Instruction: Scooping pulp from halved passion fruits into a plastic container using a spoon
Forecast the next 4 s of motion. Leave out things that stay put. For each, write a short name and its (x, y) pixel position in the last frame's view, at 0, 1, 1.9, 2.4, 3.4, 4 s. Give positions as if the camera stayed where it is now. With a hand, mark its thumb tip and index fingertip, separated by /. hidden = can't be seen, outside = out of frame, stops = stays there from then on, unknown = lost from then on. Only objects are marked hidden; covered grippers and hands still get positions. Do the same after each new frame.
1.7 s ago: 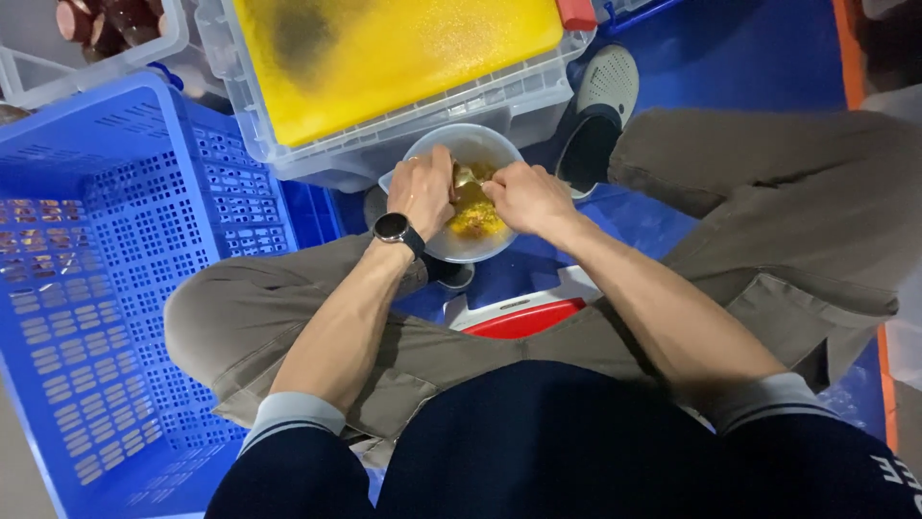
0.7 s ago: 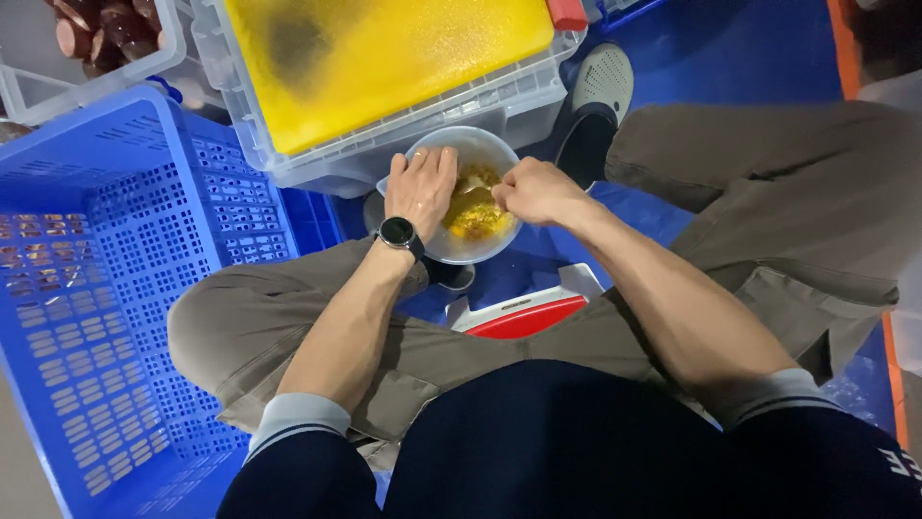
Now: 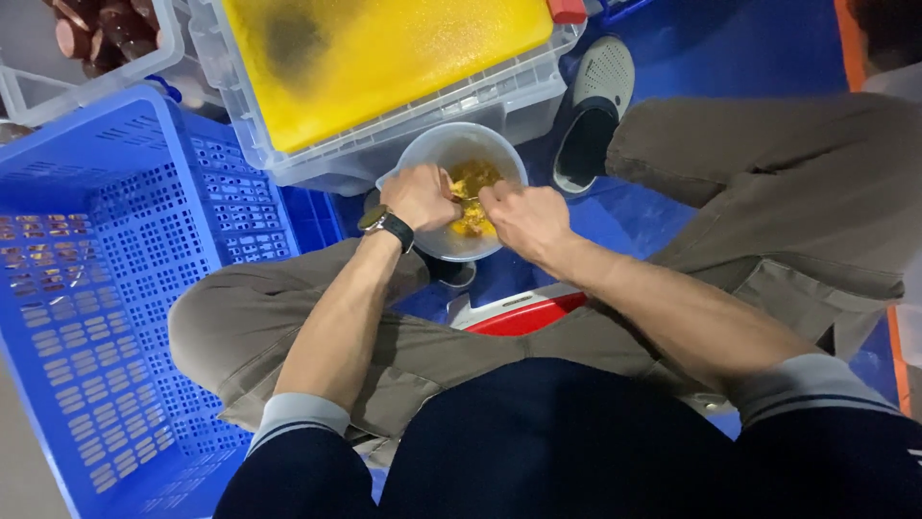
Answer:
metal spoon: (470, 199) (470, 200) (472, 200) (483, 179) (476, 173) (458, 195)
passion fruit half: (448, 189) (447, 190) (451, 192) (445, 190) (186, 57) hidden
left hand: (452, 213)/(441, 211) (457, 219)/(446, 217) (456, 217)/(446, 218) (453, 220)/(447, 212) (227, 79)/(155, 19) outside
right hand: (498, 201)/(499, 206) (493, 199)/(498, 200) (498, 201)/(497, 196) (499, 186)/(503, 192) (502, 191)/(499, 184) (481, 207)/(476, 203)

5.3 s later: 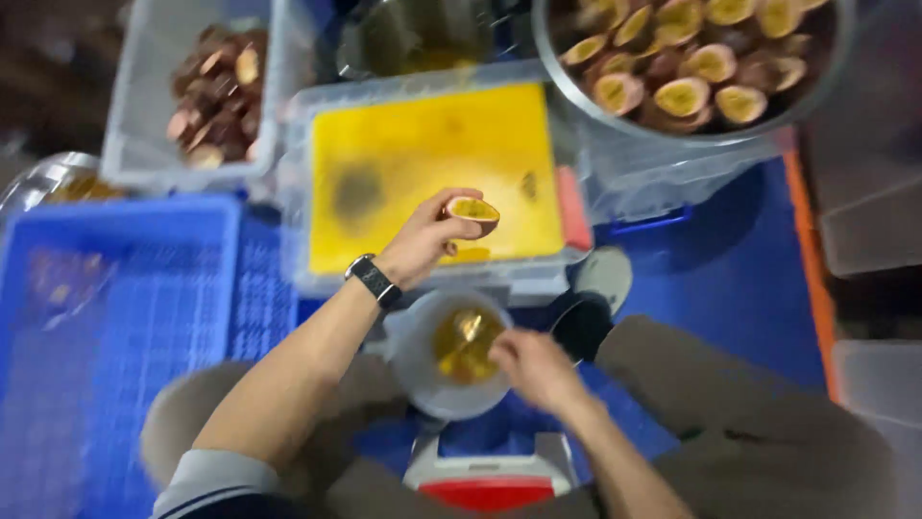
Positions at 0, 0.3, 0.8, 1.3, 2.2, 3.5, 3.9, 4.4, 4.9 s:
metal spoon: (478, 333) (480, 326) (457, 346) (462, 353) (461, 359) (471, 348) (482, 350) (475, 342) (472, 347)
passion fruit half: (473, 213) (399, 317) (438, 340) (444, 349) (450, 355) (453, 352) (458, 354) (456, 348) (453, 355)
left hand: (478, 229)/(479, 195) (434, 354)/(420, 292) (454, 370)/(446, 312) (446, 369)/(444, 328) (453, 346)/(448, 337) (448, 342)/(451, 330) (465, 330)/(461, 330) (460, 323)/(456, 322) (463, 322)/(451, 331)
right hand: (493, 355)/(494, 351) (498, 346)/(500, 347) (476, 356)/(479, 370) (478, 361)/(479, 366) (474, 371)/(478, 380) (480, 358)/(482, 370) (491, 353)/(488, 376) (484, 352)/(490, 365) (484, 367)/(481, 374)

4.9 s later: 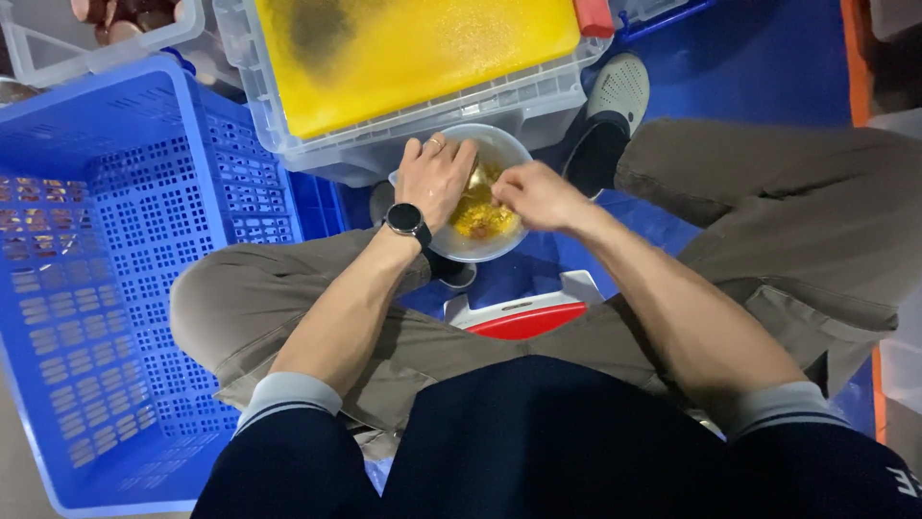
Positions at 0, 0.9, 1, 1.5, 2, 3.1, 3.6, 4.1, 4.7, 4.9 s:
metal spoon: (486, 180) (497, 176) (499, 177) (509, 192) (507, 186) (501, 207) (498, 213) (482, 217) (506, 196) (499, 195)
passion fruit half: (470, 174) (463, 178) (463, 176) (461, 175) (466, 172) outside hidden hidden hidden hidden
passion fruit half: hidden hidden hidden hidden hidden outside outside outside outside (504, 1)
left hand: (473, 147)/(462, 159) (462, 168)/(455, 164) (460, 168)/(454, 159) (460, 168)/(455, 158) (464, 192)/(466, 152) (224, 29)/outside (297, 12)/outside outside outside (513, 74)/outside
right hand: (500, 198)/(498, 208) (518, 184)/(526, 196) (516, 183)/(520, 196) (521, 198)/(528, 210) (519, 193)/(520, 204) (522, 219)/(527, 220) (515, 222)/(519, 224) (505, 227)/(504, 228) (519, 206)/(522, 212) (517, 210)/(514, 215)

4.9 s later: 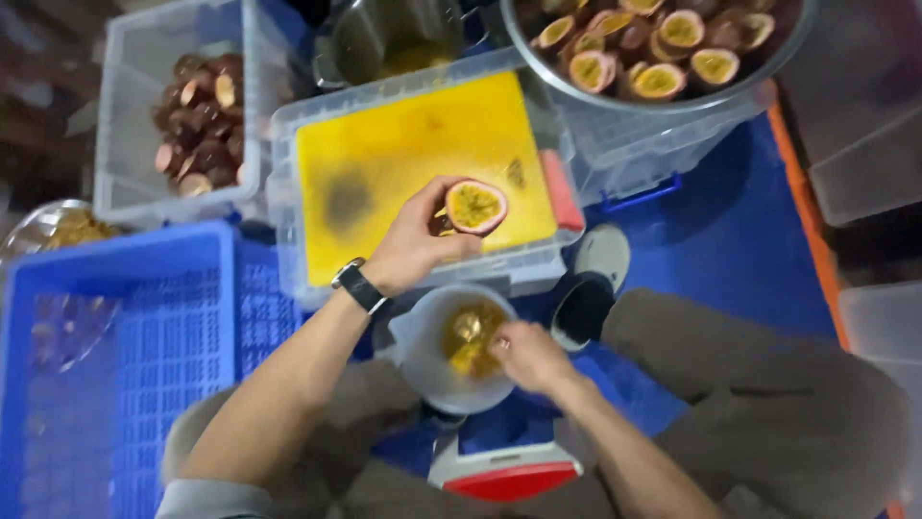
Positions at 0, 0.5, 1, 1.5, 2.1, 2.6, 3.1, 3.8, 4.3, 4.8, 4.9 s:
metal spoon: (480, 332) (474, 326) (449, 349) (457, 343) (455, 351) (462, 353) (461, 346) (460, 342) (467, 345) (463, 341) (466, 333)
passion fruit half: (474, 206) (420, 331) (434, 339) (439, 343) stops
left hand: (483, 254)/(475, 189) (441, 367)/(428, 309) (444, 370)/(444, 319) (436, 361)/(434, 330) (440, 351)/(440, 330) (438, 350)/(438, 331) (440, 331)/(444, 322) (427, 339)/(439, 319) (445, 318)/(443, 321) (451, 313)/(442, 318) (451, 312)/(442, 318)
right hand: (495, 348)/(493, 351) (491, 342)/(492, 343) (467, 356)/(469, 359) (474, 352)/(476, 369) (474, 360)/(478, 362) (488, 362)/(493, 373) (474, 357)/(477, 372) (474, 348)/(483, 356) (478, 353)/(483, 369) (479, 352)/(480, 372) (479, 348)/(483, 362)

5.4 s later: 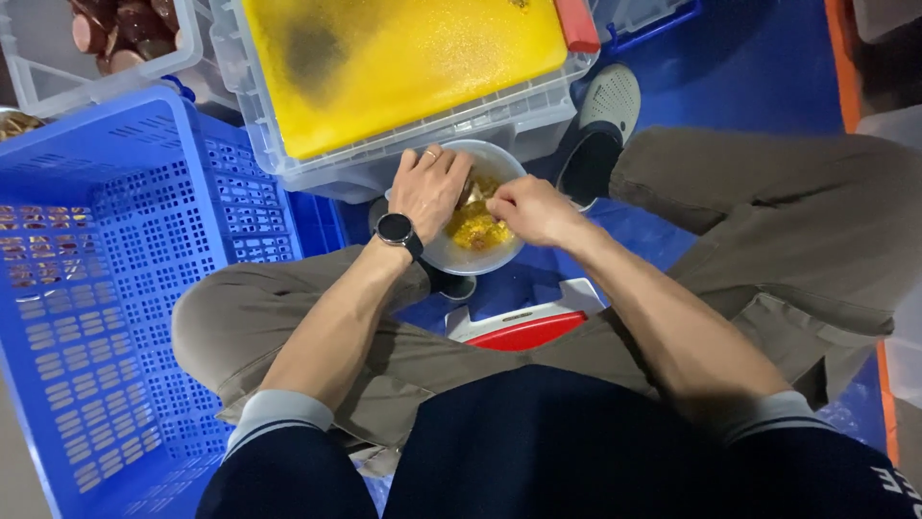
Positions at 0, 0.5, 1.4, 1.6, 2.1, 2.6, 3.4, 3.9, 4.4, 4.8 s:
metal spoon: (481, 196) (492, 195) (518, 191) (514, 193) (506, 209) (490, 207) (503, 184) (502, 186) (514, 180) (508, 178)
passion fruit half: (464, 190) (460, 186) (467, 195) (470, 189) (128, 19) outside stops
passion fruit half: hidden hidden hidden hidden outside outside outside outside outside (463, 165)
left hand: (469, 165)/(458, 171) (458, 192)/(451, 180) (472, 222)/(465, 171) (475, 215)/(465, 165) (157, 56)/outside outside outside outside outside (454, 197)/(449, 157)
right hand: (494, 208)/(495, 220) (512, 200)/(525, 214) (534, 195)/(537, 207) (531, 200)/(539, 214) (525, 216)/(538, 227) (505, 213)/(510, 221) (520, 193)/(515, 201) (518, 195)/(518, 205) (536, 190)/(538, 206) (523, 191)/(529, 204)

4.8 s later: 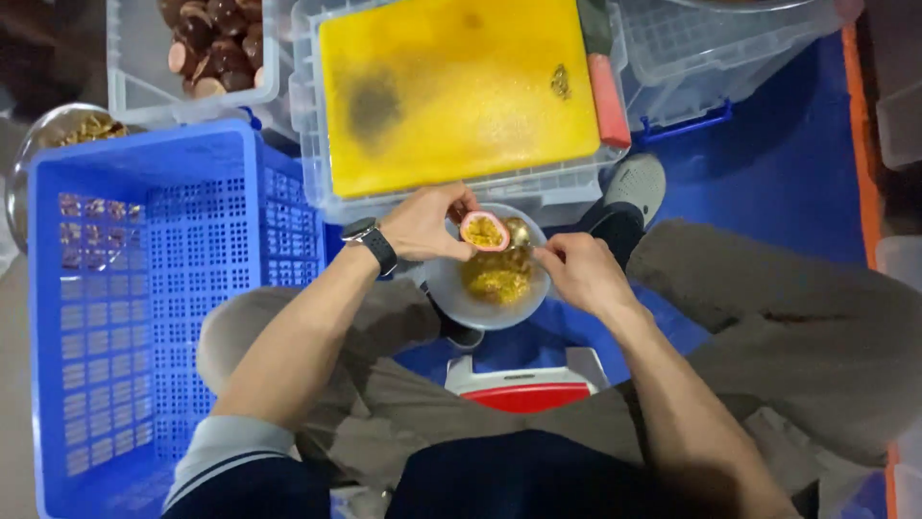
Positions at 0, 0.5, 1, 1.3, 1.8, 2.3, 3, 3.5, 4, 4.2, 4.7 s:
metal spoon: (526, 241) (515, 262) (512, 271) (519, 260) (493, 262) (497, 261) (497, 256) (500, 255) (496, 261) (510, 254) (498, 267)
passion fruit half: (484, 232) (478, 246) (481, 245) (477, 255) (479, 262) (472, 262) (480, 259) stops
left hand: (472, 254)/(472, 214) (463, 247)/(470, 217) (489, 279)/(478, 220) (477, 279)/(473, 236) (483, 290)/(468, 249) (458, 262)/(463, 248) (468, 262)/(471, 238) (465, 269)/(472, 237) (472, 270)/(466, 245) (465, 269)/(466, 238) (479, 275)/(469, 252)
right hand: (539, 255)/(544, 268) (528, 272)/(530, 281) (525, 280)/(527, 291) (534, 269)/(536, 281) (505, 267)/(511, 278) (505, 267)/(509, 282) (509, 262)/(512, 281) (515, 267)/(515, 273) (524, 266)/(524, 270) (529, 267)/(530, 274) (529, 273)/(524, 270)

